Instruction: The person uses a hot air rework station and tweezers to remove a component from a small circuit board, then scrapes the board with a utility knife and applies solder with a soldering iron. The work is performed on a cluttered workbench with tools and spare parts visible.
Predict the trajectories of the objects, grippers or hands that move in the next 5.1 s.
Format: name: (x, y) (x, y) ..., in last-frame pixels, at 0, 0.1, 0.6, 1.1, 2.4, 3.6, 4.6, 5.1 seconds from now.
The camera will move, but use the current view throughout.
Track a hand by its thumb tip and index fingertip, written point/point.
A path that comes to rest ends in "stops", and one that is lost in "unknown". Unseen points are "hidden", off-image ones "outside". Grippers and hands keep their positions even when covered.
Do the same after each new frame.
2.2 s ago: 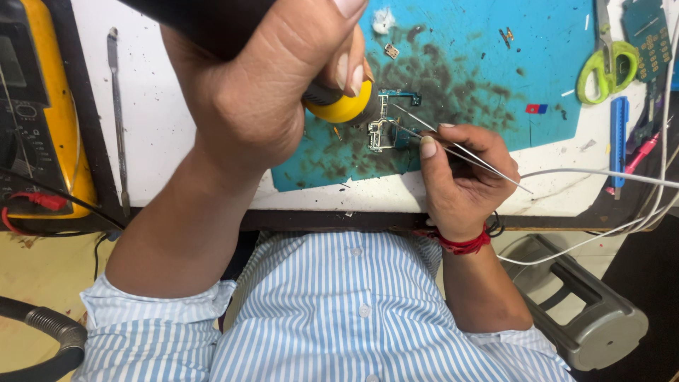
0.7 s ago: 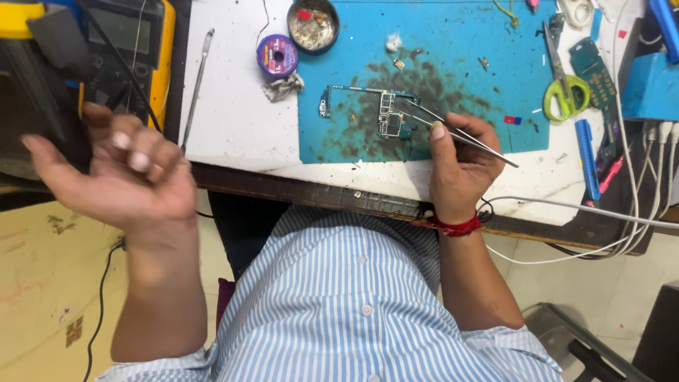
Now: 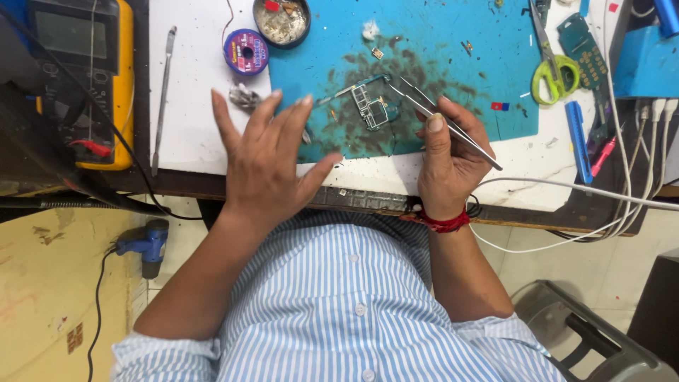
metal tweezers: (446, 123) (447, 122) (441, 127) (426, 122) (430, 132) stops
small L-shaped circuit board: (370, 107) (366, 104) (360, 101) stops
left hand: (339, 156)/(304, 98) (342, 172)/(308, 117) (349, 144)/(339, 114) (347, 141)/(334, 132) (352, 143)/(337, 128) (353, 143)/(338, 128) (370, 153)/(333, 115) (360, 144)/(332, 119)
right hand: (436, 123)/(445, 103) (439, 119)/(447, 99) (425, 100)/(436, 83) (401, 102)/(412, 85) (401, 108)/(410, 105) (398, 97)/(407, 89) (406, 111)/(413, 103) (399, 113)/(407, 106)

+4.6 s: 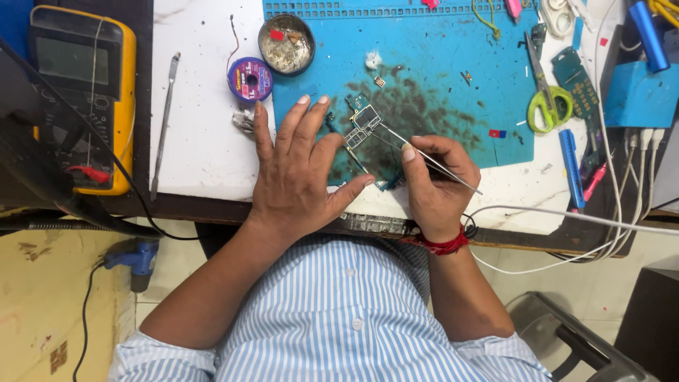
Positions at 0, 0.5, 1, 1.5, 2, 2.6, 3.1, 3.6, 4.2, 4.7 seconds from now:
left hand: (372, 179)/(336, 142) (362, 170)/(335, 146) stops

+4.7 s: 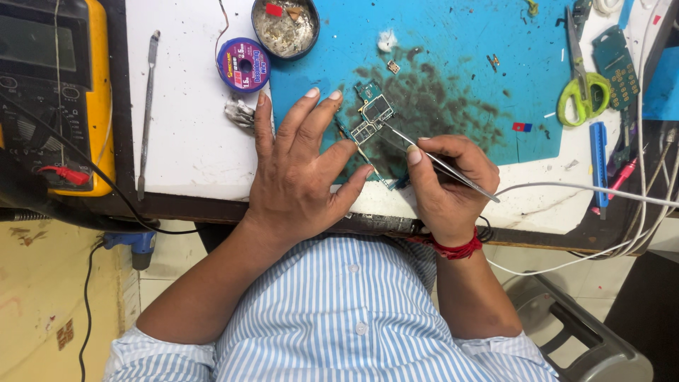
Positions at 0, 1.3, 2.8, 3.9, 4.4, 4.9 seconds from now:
metal tweezers: (439, 161) (441, 166) (415, 183) stops
small L-shaped circuit board: (369, 123) (369, 125) (358, 132) stops
right hand: (415, 148)/(424, 142) (418, 146)/(426, 141) (391, 166)/(403, 156) stops

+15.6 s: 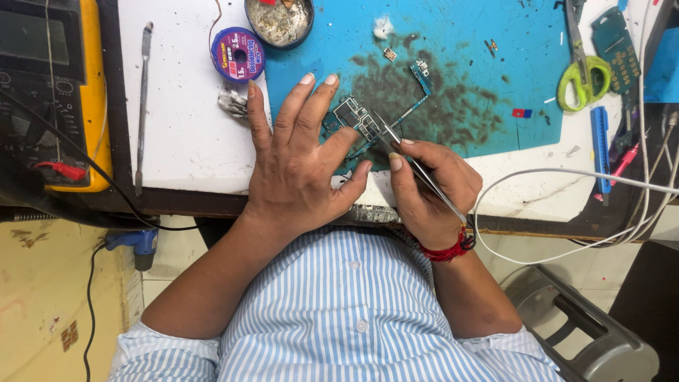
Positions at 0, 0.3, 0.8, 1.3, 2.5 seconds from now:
left hand: (367, 165)/(348, 141) (368, 164)/(347, 140) (368, 165)/(349, 141) (367, 166)/(348, 141) (344, 153)/(340, 134)

